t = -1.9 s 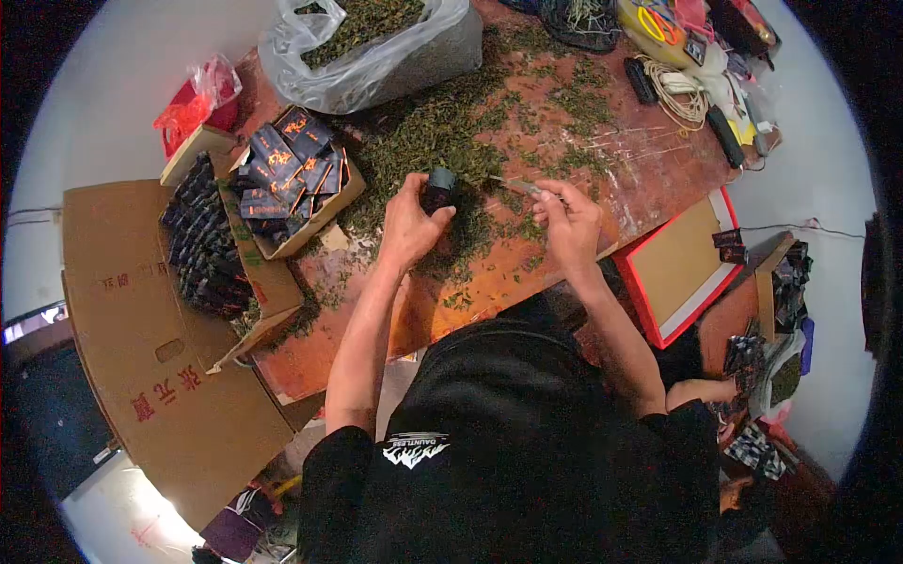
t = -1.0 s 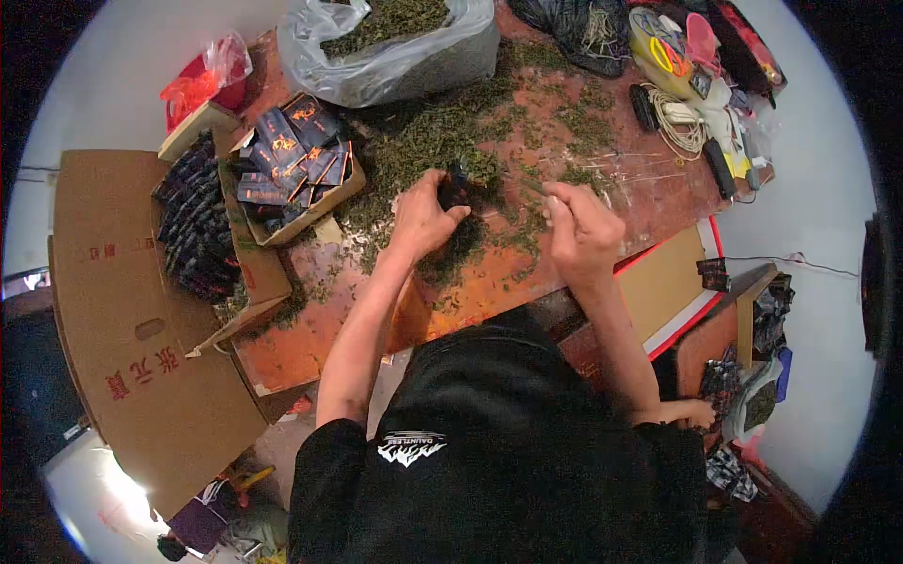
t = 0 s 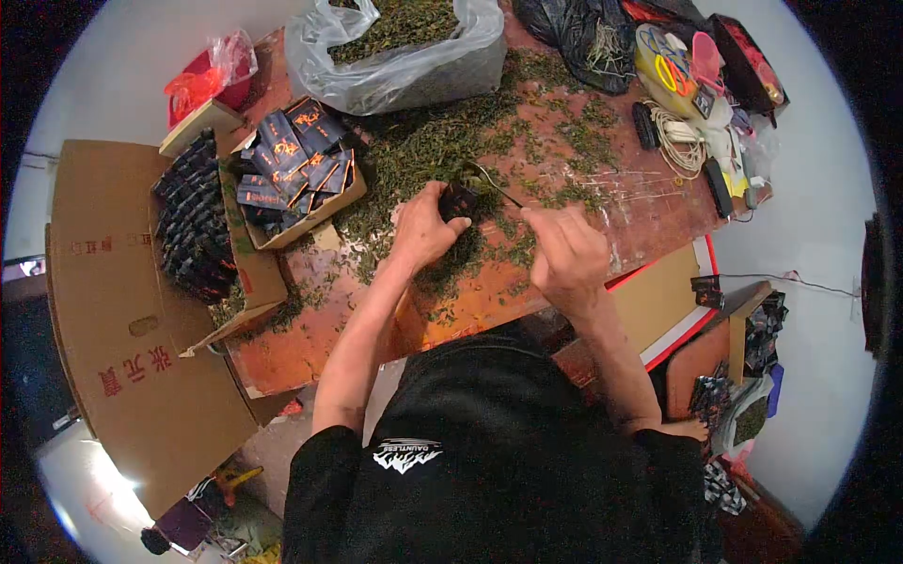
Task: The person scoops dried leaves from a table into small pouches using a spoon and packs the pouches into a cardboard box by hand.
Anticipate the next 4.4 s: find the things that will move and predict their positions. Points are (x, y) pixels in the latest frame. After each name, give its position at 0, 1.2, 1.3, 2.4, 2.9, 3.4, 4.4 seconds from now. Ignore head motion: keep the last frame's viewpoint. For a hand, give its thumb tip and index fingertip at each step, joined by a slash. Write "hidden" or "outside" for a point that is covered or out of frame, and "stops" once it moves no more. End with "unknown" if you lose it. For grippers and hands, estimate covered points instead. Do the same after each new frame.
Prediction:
metal spoon: (504, 195) (507, 196) (507, 199) (524, 190) (523, 186) (513, 188) (499, 189)
small black pouch with orange print: (456, 202) (448, 184) (452, 183) (448, 196) stops
right hand: (546, 237)/(533, 210) (542, 208)/(536, 198) (540, 210)/(535, 200) (565, 207)/(560, 197) (568, 202)/(562, 187) (555, 212)/(546, 197) (547, 234)/(533, 205)

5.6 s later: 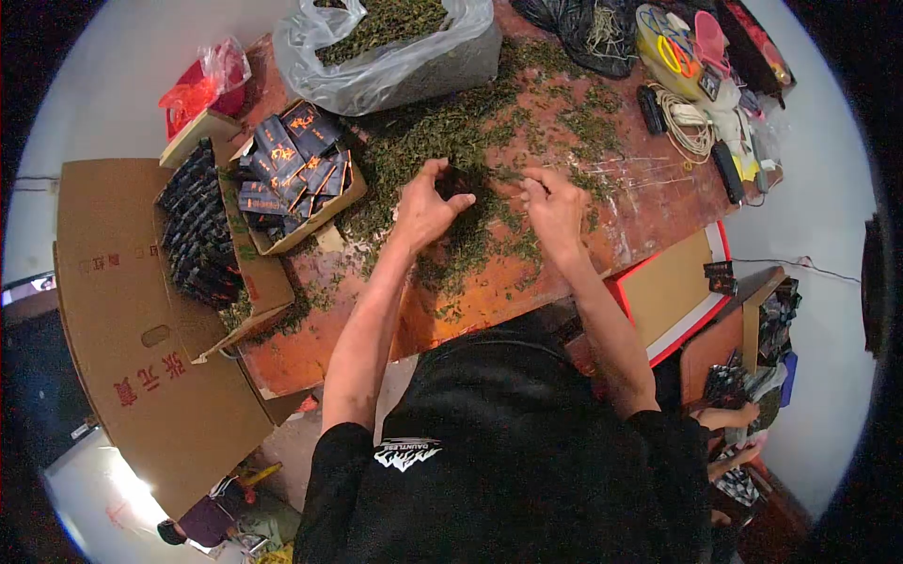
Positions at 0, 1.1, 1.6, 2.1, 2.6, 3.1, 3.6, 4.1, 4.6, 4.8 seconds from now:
metal spoon: (505, 179) (517, 170) (525, 162) (523, 168) (512, 167) (506, 163) (502, 164) (495, 170) stops
right hand: (529, 182)/(526, 175) (553, 179)/(545, 170) (570, 176)/(564, 163) (562, 182)/(556, 168) (553, 187)/(545, 175) (554, 188)/(542, 173) (552, 199)/(537, 178) (547, 210)/(533, 184) stops

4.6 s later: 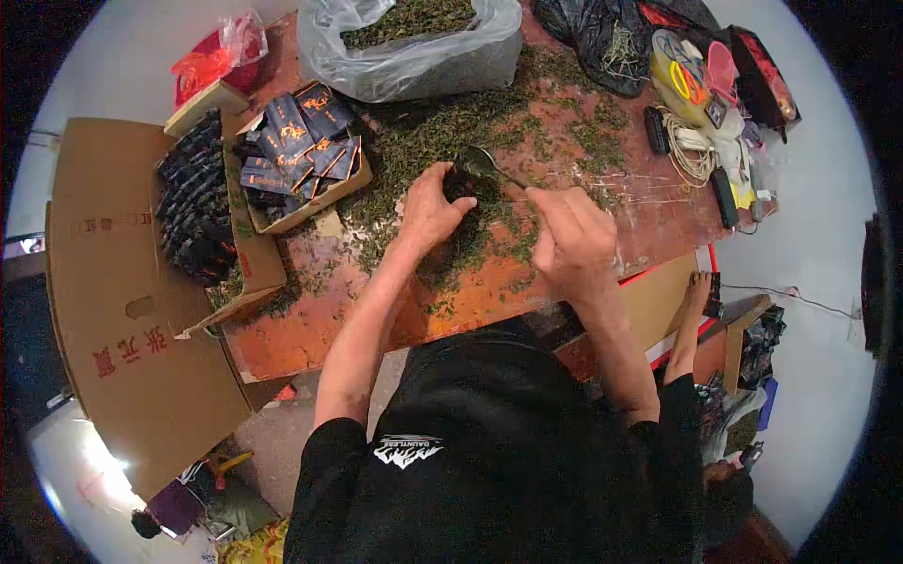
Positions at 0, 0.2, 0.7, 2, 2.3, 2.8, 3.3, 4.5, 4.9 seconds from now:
metal spoon: (504, 176) (508, 171) (497, 172) (518, 196) (513, 208) (511, 216) (524, 221) (551, 223) (544, 228)
small black pouch with orange print: (459, 182) (458, 184) (459, 184) (218, 247) (221, 240) (215, 242) (219, 246) hidden hidden
small black pouch with orange print: hidden hidden hidden hidden hidden hidden hidden (288, 104) (429, 173)
left hand: (471, 201)/(447, 167) (470, 202)/(446, 168) (468, 200)/(444, 170) (232, 252)/(203, 252) (239, 247)/(211, 247) (225, 246)/(200, 244) (303, 131)/(260, 125) (311, 131)/(272, 105) (434, 204)/(417, 172)
right hand: (551, 216)/(539, 190) (556, 216)/(545, 188) (558, 202)/(537, 186) (564, 206)/(553, 193) (557, 219)/(551, 208) (555, 228)/(547, 217) (565, 235)/(558, 223) (577, 237)/(576, 226) (573, 242)/(572, 230)

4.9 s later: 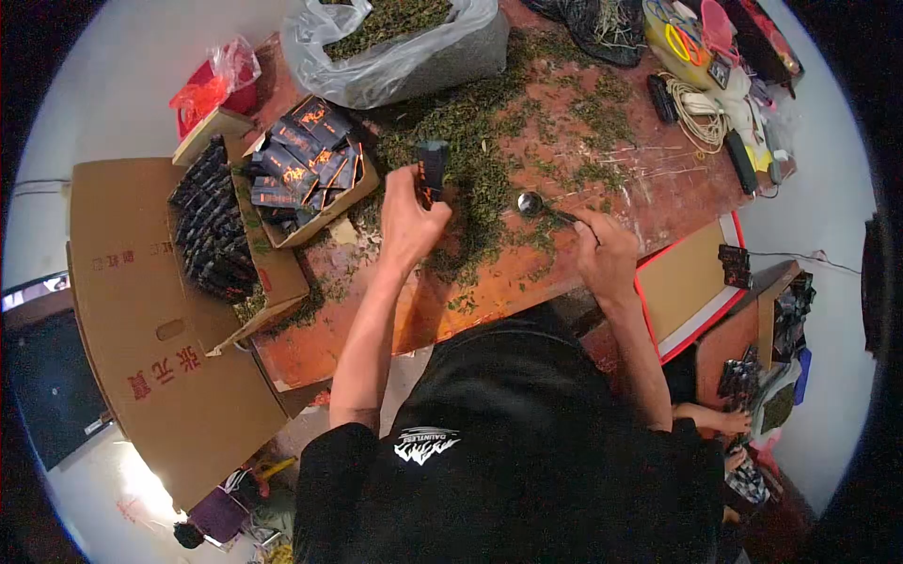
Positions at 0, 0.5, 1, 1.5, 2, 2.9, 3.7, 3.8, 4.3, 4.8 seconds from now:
metal spoon: (552, 213) (530, 199) (514, 193) (526, 194) (550, 184) (549, 186) (529, 177) (529, 174) (534, 171) (568, 202)
small black pouch with orange print: (429, 171) (460, 172) (471, 173) (462, 181) (469, 188) (484, 189) (474, 188) (473, 188) (474, 187) (467, 193)
left hand: (438, 201)/(418, 172) (462, 200)/(446, 171) (474, 201)/(459, 166) (463, 205)/(452, 166) (466, 211)/(457, 170) (477, 210)/(470, 173) (472, 206)/(463, 165) (472, 208)/(460, 168) stops
right hand: (583, 225)/(581, 212) (556, 213)/(555, 201) (545, 205)/(540, 194) (557, 203)/(549, 195) (587, 196)/(580, 186) (581, 207)/(575, 193) (571, 215)/(564, 190) (566, 217)/(558, 192) (580, 214)/(571, 189) (591, 230)/(589, 213)

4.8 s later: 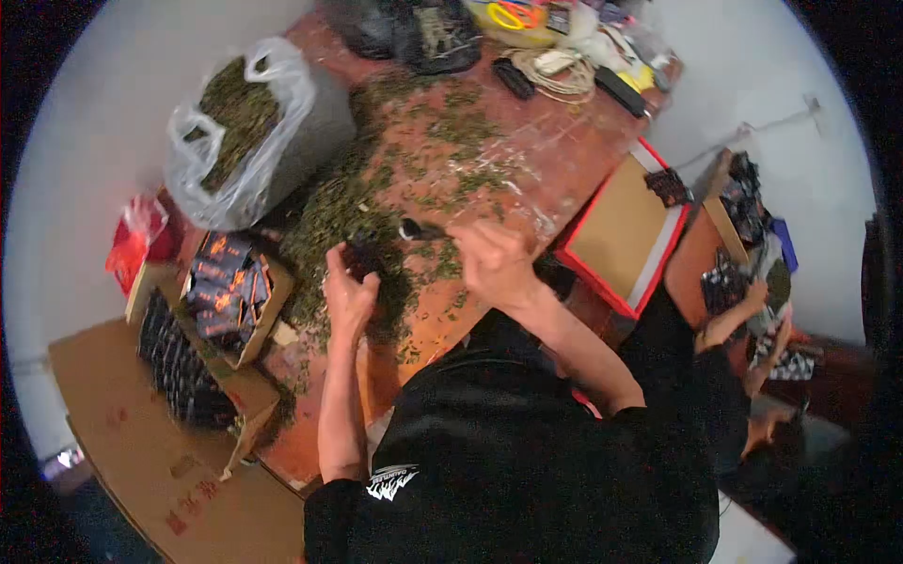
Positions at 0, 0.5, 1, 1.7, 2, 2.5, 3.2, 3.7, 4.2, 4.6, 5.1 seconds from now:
metal spoon: (433, 233) (460, 261) (464, 277) (480, 280) (477, 278) (470, 281) (468, 278) (474, 279) stops
small black pouch with orange print: (360, 261) (358, 260) (360, 260) (365, 248) (364, 247) (369, 248) (348, 244) (318, 236) (298, 231) stops
left hand: (369, 274)/(345, 246) (371, 273)/(349, 244) (371, 274)/(353, 242) (375, 264)/(355, 227) (372, 262)/(352, 224) (378, 264)/(361, 230) (366, 264)/(339, 231) (345, 245)/(312, 230) (327, 237)/(281, 227) stops
right hand: (468, 245)/(456, 232) (484, 279)/(476, 265) (480, 300)/(477, 290) (488, 302)/(492, 295) (487, 299)/(491, 292) (487, 300)/(493, 297) (483, 303)/(492, 299) (489, 300)/(496, 292) (485, 308)/(491, 304) stops

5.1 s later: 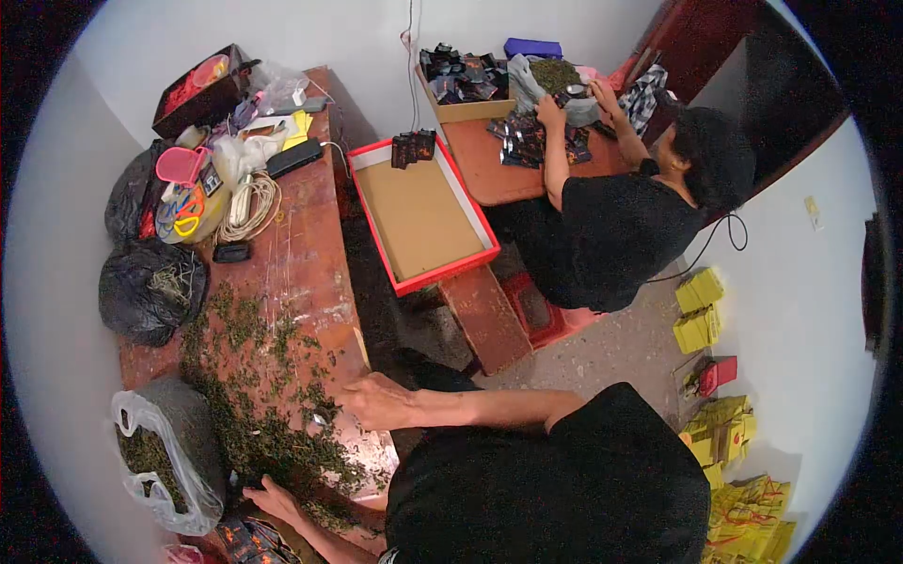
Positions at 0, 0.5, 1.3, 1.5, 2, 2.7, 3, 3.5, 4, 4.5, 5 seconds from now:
metal spoon: (330, 410) (330, 411) (325, 411) (323, 412) (322, 415) (315, 418) (301, 430) (280, 449) (276, 441) (276, 435) (256, 431)
small black pouch with orange print: (244, 484) (248, 480) (248, 482) (248, 482) (251, 480) (256, 484) (262, 479) (269, 478) (279, 474) stops
left hand: (260, 470)/(242, 486) (261, 470)/(240, 483) (260, 472)/(245, 488) (261, 471)/(244, 486) (264, 471)/(244, 483) (271, 477)/(250, 487) (276, 477)/(261, 481) (282, 475)/(271, 480) (290, 469)/(272, 475) (293, 469)/(276, 474) (296, 471)/(270, 479)
right hand: (356, 413)/(348, 403) (355, 413)/(347, 408) (356, 414)/(341, 404) (353, 414)/(336, 403) (350, 413)/(335, 405) (336, 419)/(327, 415) (329, 425)/(317, 420) (290, 436)/(282, 435) (282, 425)/(276, 427) (284, 415)/(278, 417) (262, 411)/(256, 412)

